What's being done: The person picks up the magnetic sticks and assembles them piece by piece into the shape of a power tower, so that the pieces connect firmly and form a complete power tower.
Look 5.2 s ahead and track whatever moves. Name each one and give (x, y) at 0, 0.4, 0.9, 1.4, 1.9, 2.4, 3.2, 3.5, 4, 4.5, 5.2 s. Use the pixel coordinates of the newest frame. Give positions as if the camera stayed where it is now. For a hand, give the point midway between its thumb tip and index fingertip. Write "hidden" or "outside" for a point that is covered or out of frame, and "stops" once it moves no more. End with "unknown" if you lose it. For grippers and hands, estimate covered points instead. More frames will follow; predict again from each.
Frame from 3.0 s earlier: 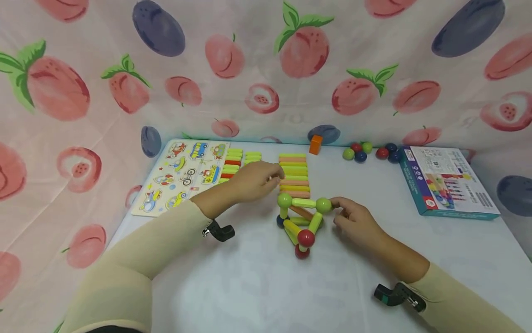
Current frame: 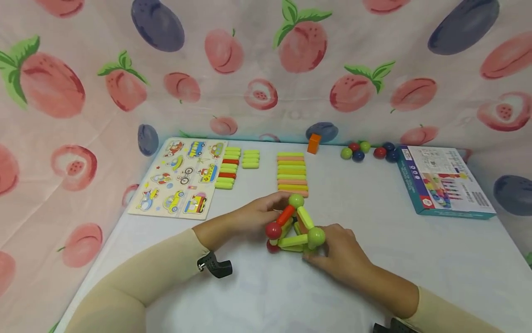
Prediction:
magnetic stick-and-ball tower: (295, 228) (302, 233) (307, 240) (307, 240) (307, 240) (309, 243) (309, 240) (307, 230) (300, 216) stops
short red magnetic stick: (285, 216) (299, 234) (312, 245) (312, 245) (312, 245) (313, 245) (312, 245) (317, 232) (312, 213) stops
short green magnetic stick: (251, 166) (251, 166) (251, 166) (251, 167) (254, 172) (323, 221) (318, 226) (312, 214) (303, 197) stops
short green magnetic stick: (251, 162) (251, 162) (251, 162) (251, 162) (251, 162) (251, 162) (251, 162) (251, 162) (251, 162) (250, 168) (286, 183)
left hand: (294, 206) (283, 231) (279, 237) (251, 169) (258, 171) (323, 221) (307, 205) (295, 202) (283, 189) (250, 166) (286, 187)
right hand: (308, 246) (310, 221) (334, 221) (332, 238) (332, 239) (335, 239) (324, 253) (323, 235) (316, 214) (316, 212) (324, 218)

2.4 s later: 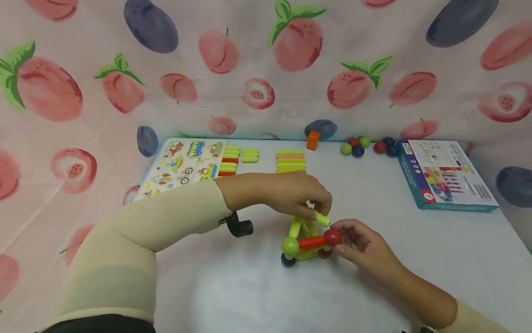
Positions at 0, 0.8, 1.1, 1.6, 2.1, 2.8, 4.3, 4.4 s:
magnetic stick-and-ball tower: (308, 240) (308, 238) (306, 227) (299, 214) stops
short red magnetic stick: (312, 242) (312, 242) (316, 229) (311, 211) (311, 208) (312, 207) stops
short green magnetic stick: (320, 217) (316, 223) (310, 211) (301, 194) (301, 193) (301, 193) (293, 203) (293, 203)
short green magnetic stick: (249, 160) (249, 160) (249, 160) (249, 160) (248, 166) (283, 180) (281, 208) (281, 208)
short green magnetic stick: (250, 155) (250, 155) (250, 155) (250, 155) (250, 155) (250, 155) (302, 174) (303, 177)
left hand: (322, 217) (305, 202) (293, 200) (281, 187) (249, 164) (284, 185) (304, 168) (307, 174)
right hand: (334, 236) (324, 250) (323, 232) (315, 212) (315, 209) (324, 215) (320, 231) (319, 232)

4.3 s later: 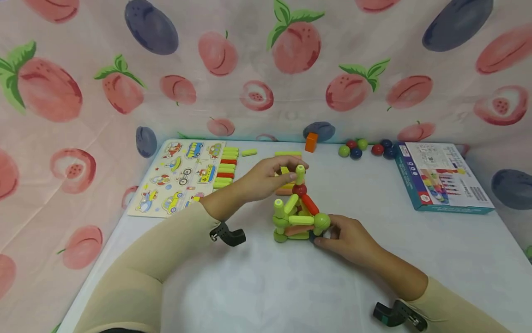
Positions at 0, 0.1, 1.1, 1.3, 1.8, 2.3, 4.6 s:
magnetic stick-and-ball tower: (299, 216) (299, 217) (308, 228) (308, 228) (309, 227) (308, 227) (299, 225)
short red magnetic stick: (309, 204) (309, 205) (298, 212) (299, 212) (298, 212) (298, 212) (289, 214)
short green magnetic stick: (291, 203) (290, 204) (309, 230) (310, 230) (309, 229) (308, 230) (299, 231)
short green magnetic stick: (279, 209) (279, 209) (334, 226) (335, 226) (335, 226) (335, 225) (325, 226)
short green magnetic stick: (300, 175) (301, 178) (287, 221) (288, 221) (287, 221) (287, 221) (278, 223)
short green magnetic stick: (249, 153) (249, 153) (249, 153) (249, 152) (305, 178) (311, 187) (297, 190)
blue magnetic ball: (356, 153) (356, 153) (356, 153) (356, 153) (356, 153) (356, 153) (297, 174)
left hand: (302, 169) (305, 175) (273, 188) (253, 154) (305, 180) (311, 189) (295, 195)
right hand: (318, 232) (317, 233) (315, 213) (327, 221) (323, 244) (322, 242) (317, 240)

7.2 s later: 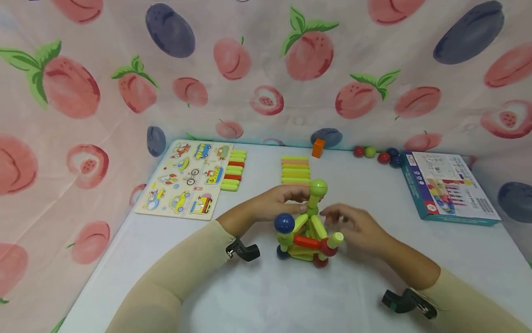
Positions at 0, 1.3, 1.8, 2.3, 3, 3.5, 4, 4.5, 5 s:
magnetic stick-and-ball tower: (306, 237) (307, 240) (306, 241) (306, 240) (298, 226) (294, 220) stops
short red magnetic stick: (307, 242) (322, 235) (321, 234) (321, 233) (305, 215) (300, 210) stops
short green magnetic stick: (319, 228) (304, 225) (302, 225) (302, 225) hidden hidden hidden hidden hidden
short green magnetic stick: (314, 201) (287, 228) (286, 229) (286, 229) (277, 228) (273, 222) stops
short green magnetic stick: (335, 240) (324, 205) (322, 204) (321, 204) (294, 191) stops
short green magnetic stick: (285, 236) (333, 253) (332, 252) (332, 252) (325, 223) (319, 218) stops
blue magnetic ball: (284, 223) (343, 245) (343, 245) (343, 244) (334, 211) (327, 206) stops
green magnetic ball: (318, 188) (287, 215) (286, 216) (286, 216) (277, 215) (272, 209) stops
red magnetic ball: (358, 152) (358, 150) (330, 177) (325, 190) (294, 176) (290, 172) (290, 172) (291, 171) (294, 175)
left hand: (311, 205) (322, 206) (325, 208) (321, 209) (294, 198) (294, 187) (294, 185) (294, 182) (291, 189)
right hand: (327, 228) (357, 152) (328, 171) unknown

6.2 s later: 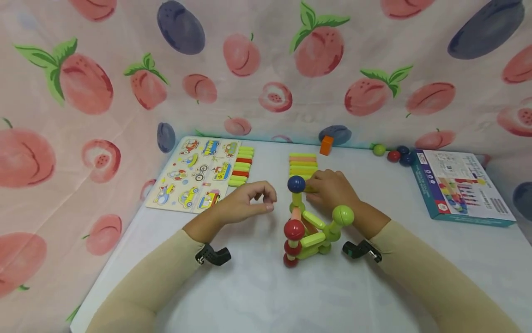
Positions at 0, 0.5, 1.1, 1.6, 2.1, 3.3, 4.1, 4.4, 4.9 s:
magnetic stick-and-ball tower: (309, 233) (310, 232) (310, 233) (310, 233) (305, 226) (305, 224) (305, 222) (307, 216) (307, 216)
short green magnetic stick: (336, 227) (336, 227) (337, 228) (336, 229) (306, 192) (305, 192) (299, 191) (288, 198) (288, 200)
short green magnetic stick: (293, 242) (294, 243) (293, 243) (293, 243) (329, 230) (331, 228) (329, 224) hidden hidden
short green magnetic stick: (297, 198) (299, 200) (300, 199) (300, 201) (282, 225) (284, 228) (283, 230) hidden hidden
blue magnetic ball: (296, 184) (301, 187) (302, 185) (303, 186) (282, 211) (284, 213) (283, 216) (319, 221) (323, 220)
green magnetic ball: (343, 216) (343, 216) (343, 218) (344, 218) (310, 178) (306, 179) (302, 178) (289, 185) (289, 186)
red magnetic ball: (293, 229) (294, 229) (293, 230) (293, 230) (334, 218) (336, 215) (335, 211) (334, 182) (334, 179)
long pink magnetic stick: (296, 215) (297, 215) (296, 215) (297, 215) (307, 225) (310, 225) (308, 224) (327, 202) (327, 200)
long yellow magnetic stick: (308, 189) (324, 205) (319, 209) (318, 211) (295, 209) (295, 206) (293, 204) (301, 212) (302, 212)
long pink magnetic stick: (311, 181) (311, 181) (311, 181) (311, 181) (311, 181) (324, 196) (313, 199) (310, 195) (309, 194)
left hand: (280, 204) (300, 199) (303, 196) (297, 205) (288, 231) (303, 194) (296, 197) (287, 204) (242, 186)
right hand: (306, 195) (325, 206) (320, 208) (322, 240) (298, 219) (322, 205) (315, 235) (320, 217) (324, 206)

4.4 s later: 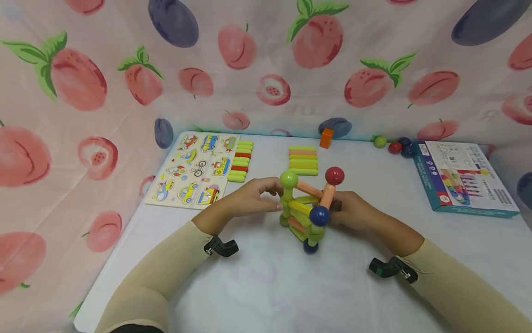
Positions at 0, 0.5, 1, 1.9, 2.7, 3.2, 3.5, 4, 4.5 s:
blue magnetic ball: (319, 216) (323, 214) (322, 215) (323, 214) (338, 185) stops
green magnetic ball: (288, 179) (288, 181) (289, 181) (289, 181) (300, 212) stops
red magnetic ball: (334, 176) (333, 173) (333, 173) (332, 173) (292, 171) (292, 170) (291, 170) (291, 168) (292, 166)
long pink magnetic stick: (327, 197) (327, 195) (328, 194) (327, 195) (311, 188) stops
long yellow magnetic stick: (301, 207) (302, 207) (302, 208) (302, 208) (320, 208) stops
short green magnetic stick: (236, 179) (237, 178) (270, 155) (310, 176) (296, 189) stops
short green magnetic stick: (238, 174) (238, 174) (238, 174) (238, 174) (238, 174) (239, 173) (242, 173) (315, 167) (319, 176)
left hand: (286, 200) (241, 182) (269, 164) (290, 163) (294, 234) (242, 175) (245, 171) (315, 168) (314, 166)
right hand: (320, 211) (324, 201) (340, 167) unknown

